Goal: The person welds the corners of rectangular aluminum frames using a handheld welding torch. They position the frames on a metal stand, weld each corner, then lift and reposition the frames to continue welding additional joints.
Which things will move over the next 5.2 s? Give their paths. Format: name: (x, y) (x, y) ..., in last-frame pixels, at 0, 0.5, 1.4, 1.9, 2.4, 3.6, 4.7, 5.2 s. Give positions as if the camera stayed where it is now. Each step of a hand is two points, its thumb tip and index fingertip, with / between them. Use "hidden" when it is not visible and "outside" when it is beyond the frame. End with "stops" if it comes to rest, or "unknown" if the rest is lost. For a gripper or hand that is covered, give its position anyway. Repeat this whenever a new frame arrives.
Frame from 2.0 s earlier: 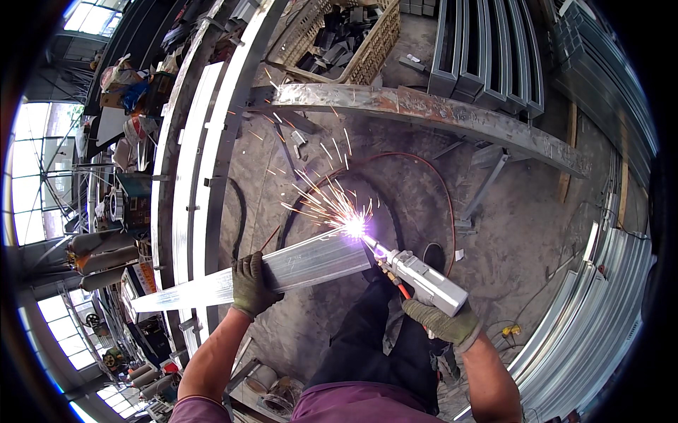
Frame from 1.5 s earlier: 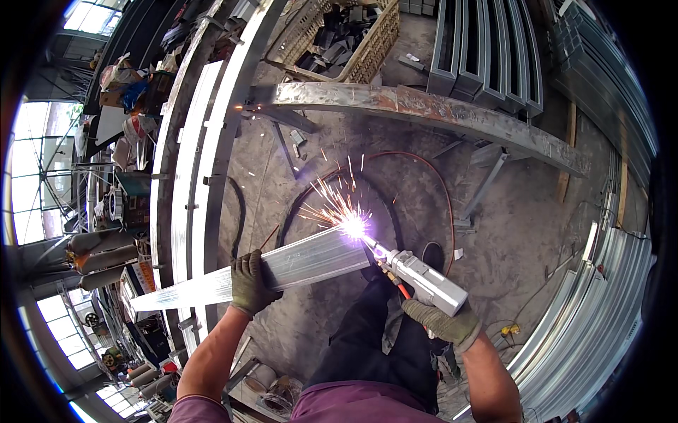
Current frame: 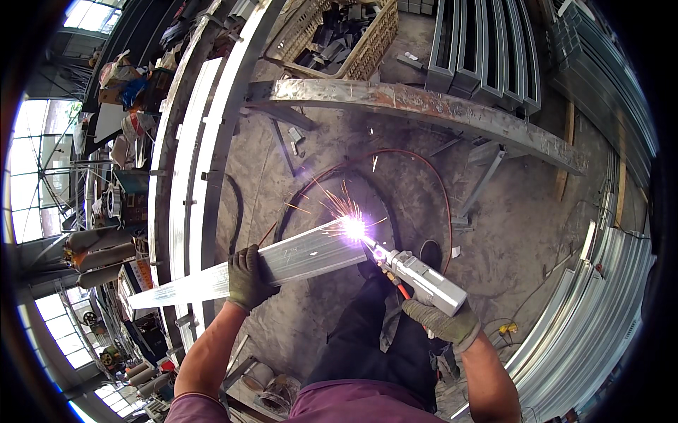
silver handheld welding torch: (424, 280) (424, 282) (426, 286) (426, 288) (427, 291) (429, 294) (429, 300) (429, 302)
right hand: (406, 309)/(409, 287) (406, 310)/(409, 288) (408, 312)/(410, 289) (408, 314)/(410, 292) (410, 317)/(411, 295) (411, 322)/(413, 299) (412, 326)/(413, 301) (412, 329)/(413, 302)

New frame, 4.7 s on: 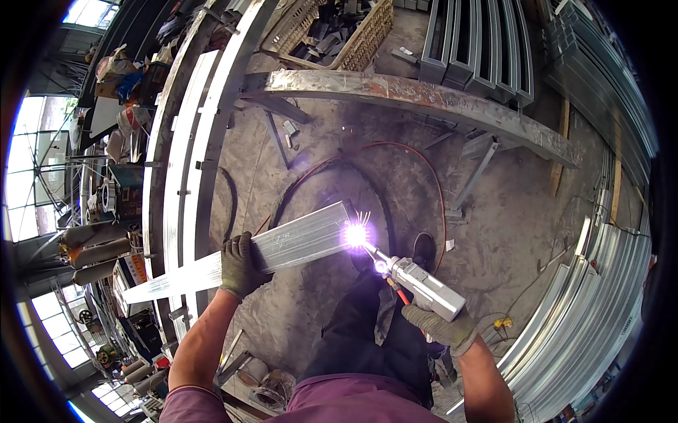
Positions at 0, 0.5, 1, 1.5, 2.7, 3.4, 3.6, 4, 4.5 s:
silver handheld welding torch: (423, 287) (423, 289) (424, 291) (425, 292) (408, 296) (421, 300) stops
right hand: (406, 313)/(407, 287) (406, 317)/(407, 289) (406, 318)/(407, 291) (407, 321)/(409, 298) (394, 324)/(398, 308) (402, 322)/(408, 310) (399, 324)/(406, 310) stops

